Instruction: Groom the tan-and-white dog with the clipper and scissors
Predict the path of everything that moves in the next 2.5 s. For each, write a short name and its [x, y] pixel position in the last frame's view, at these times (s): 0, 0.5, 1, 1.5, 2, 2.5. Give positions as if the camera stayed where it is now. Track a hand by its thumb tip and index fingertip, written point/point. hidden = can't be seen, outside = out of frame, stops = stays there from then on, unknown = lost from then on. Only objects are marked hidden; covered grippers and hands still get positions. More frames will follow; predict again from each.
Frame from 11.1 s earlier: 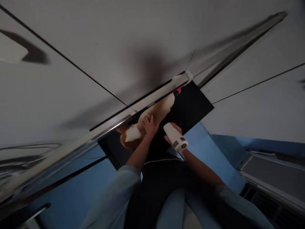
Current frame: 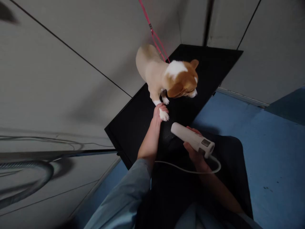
white corded pet clipper: [192, 139] [185, 134] [191, 129] [207, 135] [180, 166] [164, 182]
tan-and-white dog: [161, 76] [169, 72] [173, 73] [166, 79] [153, 89] [140, 99]
left hand: [164, 102]/[161, 105] [169, 104]/[165, 105] [173, 109]/[169, 109] [165, 117]/[161, 118] unknown
right hand: [183, 142]/[191, 128] [181, 135]/[186, 126] [184, 133]/[189, 122] [192, 137]/[208, 123] [170, 170]/[180, 152] [155, 183]/[160, 174]

